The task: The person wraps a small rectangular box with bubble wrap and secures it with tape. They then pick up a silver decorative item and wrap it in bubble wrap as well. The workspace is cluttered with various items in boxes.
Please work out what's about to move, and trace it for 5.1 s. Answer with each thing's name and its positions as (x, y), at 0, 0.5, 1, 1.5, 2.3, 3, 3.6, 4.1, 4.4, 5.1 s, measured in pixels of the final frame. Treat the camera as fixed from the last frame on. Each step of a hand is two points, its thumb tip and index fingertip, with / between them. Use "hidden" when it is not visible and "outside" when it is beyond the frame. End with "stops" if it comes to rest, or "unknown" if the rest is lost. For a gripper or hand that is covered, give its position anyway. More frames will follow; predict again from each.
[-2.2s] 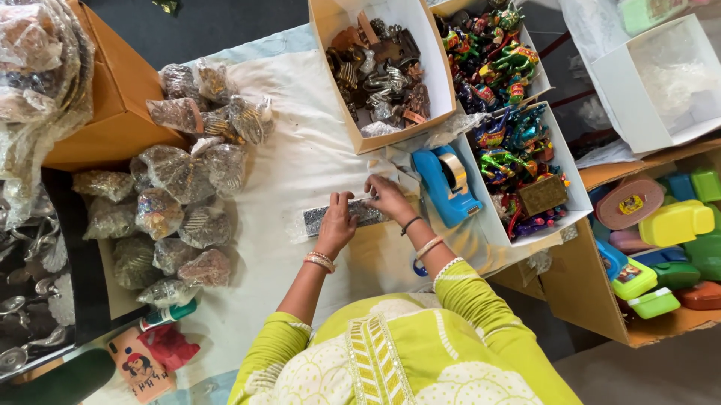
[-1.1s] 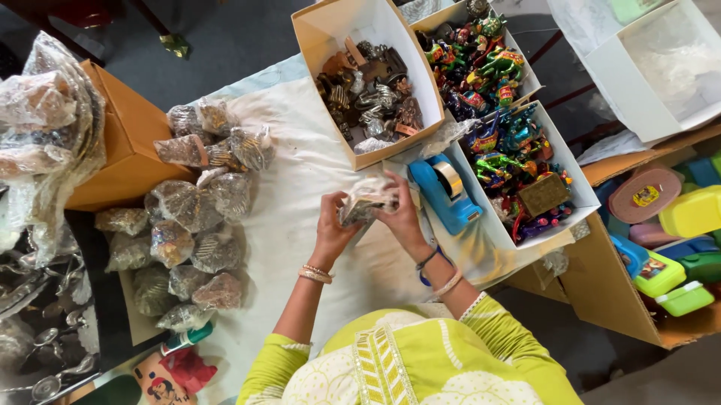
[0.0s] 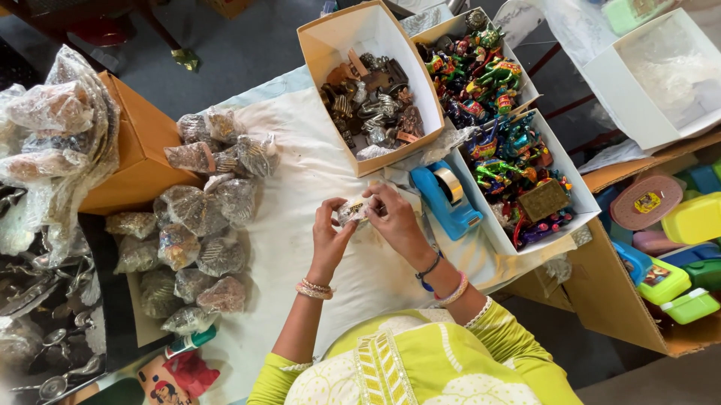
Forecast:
left hand: (355, 221)/(344, 201) (355, 219)/(346, 204) (348, 217)/(345, 212) (353, 216)/(352, 199) (355, 226)/(357, 212) stops
right hand: (367, 210)/(367, 195) (364, 214)/(361, 195) (360, 209)/(361, 201) (364, 213)/(368, 210) (363, 210)/(367, 208) (382, 229)/(367, 213) (383, 230)/(365, 212) (384, 231)/(367, 214) (398, 233)/(390, 219) (475, 219)/(478, 210)

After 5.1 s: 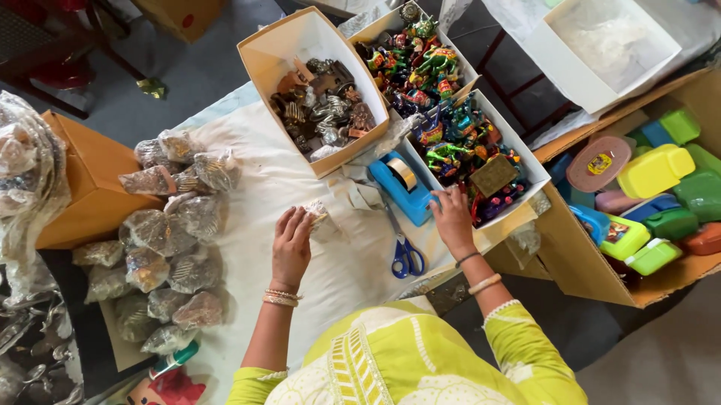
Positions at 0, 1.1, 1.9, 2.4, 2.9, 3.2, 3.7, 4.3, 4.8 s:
right hand: (430, 203)/(433, 194) (433, 211)/(435, 213) (437, 212)/(433, 212) (435, 217)/(432, 219) (359, 227)/(362, 225) (310, 213)/(317, 210) (310, 215)/(315, 207) (322, 217)/(317, 209) (318, 214)/(320, 209)

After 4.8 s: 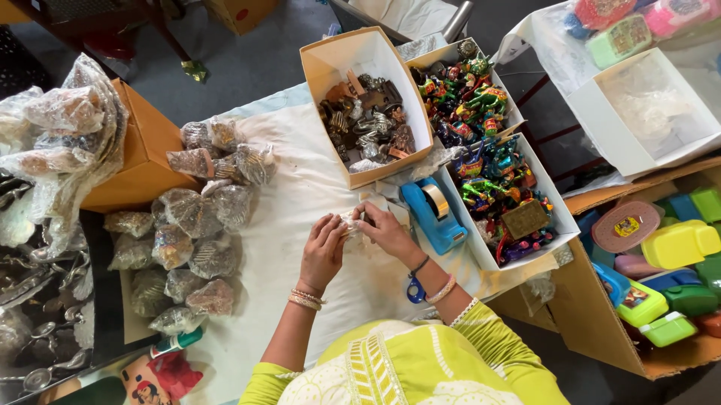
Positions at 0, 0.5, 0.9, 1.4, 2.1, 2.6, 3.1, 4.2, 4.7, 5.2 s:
left hand: (344, 235)/(345, 224) (344, 235)/(345, 223) (345, 240)/(345, 222) (359, 235)/(346, 201) (306, 247)/(305, 234) (345, 235)/(332, 206) (347, 227)/(340, 214) (340, 224)/(332, 215) (335, 224)/(321, 221) (338, 231)/(340, 222)
right hand: (356, 223)/(357, 219) (356, 231)/(356, 219) (358, 232)/(358, 217) (365, 228)/(354, 211) (374, 230)/(379, 205) (356, 234)/(349, 204) (356, 219)/(352, 208) (348, 219)/(346, 213) (343, 224)/(345, 216) (349, 218)/(351, 215)

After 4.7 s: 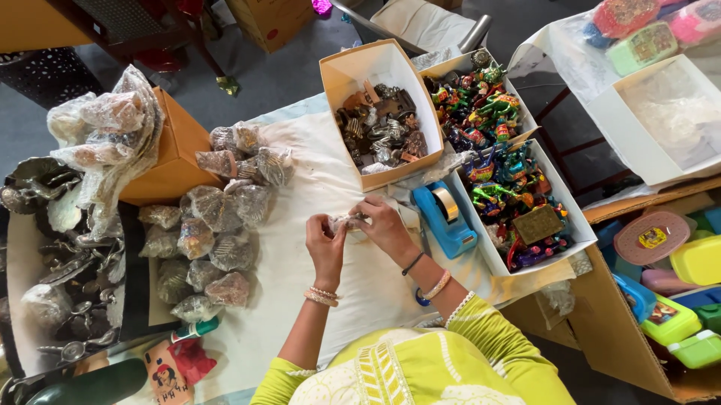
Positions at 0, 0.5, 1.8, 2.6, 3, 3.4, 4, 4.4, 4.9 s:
left hand: (346, 222)/(332, 220) (347, 229)/(349, 220) (340, 242)/(349, 224) (338, 238)/(350, 225) (336, 240)/(348, 222) (336, 239)/(347, 222) (337, 234)/(346, 219) stops
right hand: (352, 222)/(354, 215) (359, 218)/(360, 214) (360, 236)/(354, 222) (397, 235)/(398, 224) (469, 244)/(472, 232) (467, 237)/(470, 228) (463, 230)/(467, 230) (473, 237)/(476, 235) (463, 253)/(464, 254)

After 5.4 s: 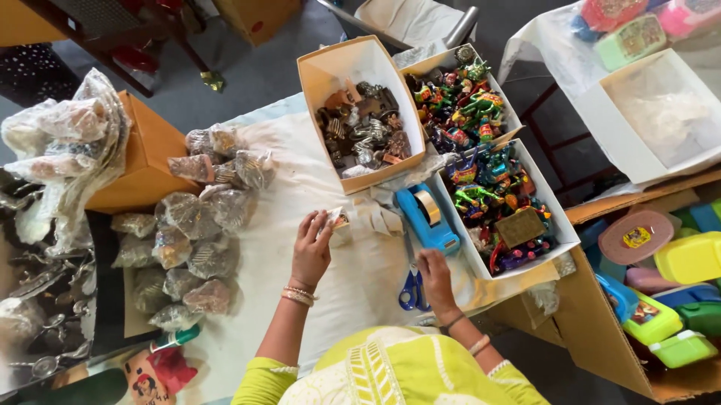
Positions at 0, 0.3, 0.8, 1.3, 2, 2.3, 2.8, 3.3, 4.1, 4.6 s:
patterned rectangular box in clear wrap: (338, 226) (337, 227) (332, 225) (335, 224) (334, 229) (309, 270) (300, 280) (289, 245) (271, 128) (286, 128)
left hand: (323, 235)/(331, 220) (325, 237)/(334, 222) (327, 238)/(336, 222) (327, 237)/(335, 220) (328, 241)/(325, 222) (311, 263)/(298, 251) (281, 304)/(274, 299) (271, 268)/(261, 263) (281, 158)/(272, 163) (311, 146)/(306, 157)
right hand: (418, 259)/(420, 256) (353, 222)/(358, 220) (333, 218)/(335, 204) (342, 219)/(345, 207) (349, 218)/(342, 211) (334, 267)/(326, 249) (355, 247)/(357, 244) (352, 246)/(357, 238) stops

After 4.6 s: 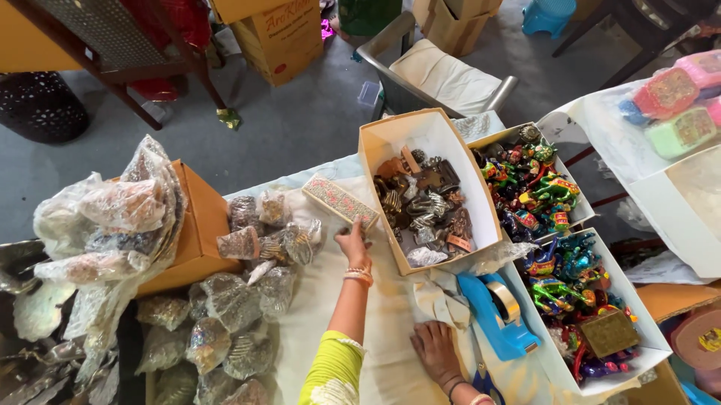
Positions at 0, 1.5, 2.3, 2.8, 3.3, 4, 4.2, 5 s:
patterned rectangular box in clear wrap: (339, 202) (320, 195) stops
crumpled clear plastic sheet: (500, 255) (500, 255) (500, 255) (500, 255) (500, 255) (509, 250) (492, 296) (453, 354)
left hand: (357, 216)/(349, 224) (365, 279)/(361, 275) (380, 366)/(369, 339) (379, 371)/(369, 345) (381, 370)/(370, 345) (384, 372)/(374, 347) (407, 356)/(399, 333) (434, 366)/(432, 359)
right hand: (412, 337)/(415, 326) (417, 336)/(422, 326) (423, 351)/(429, 342) (585, 327)/(611, 313) (480, 324)/(478, 316) (537, 268)/(542, 270) (500, 310)/(509, 310) (487, 355)/(487, 341)

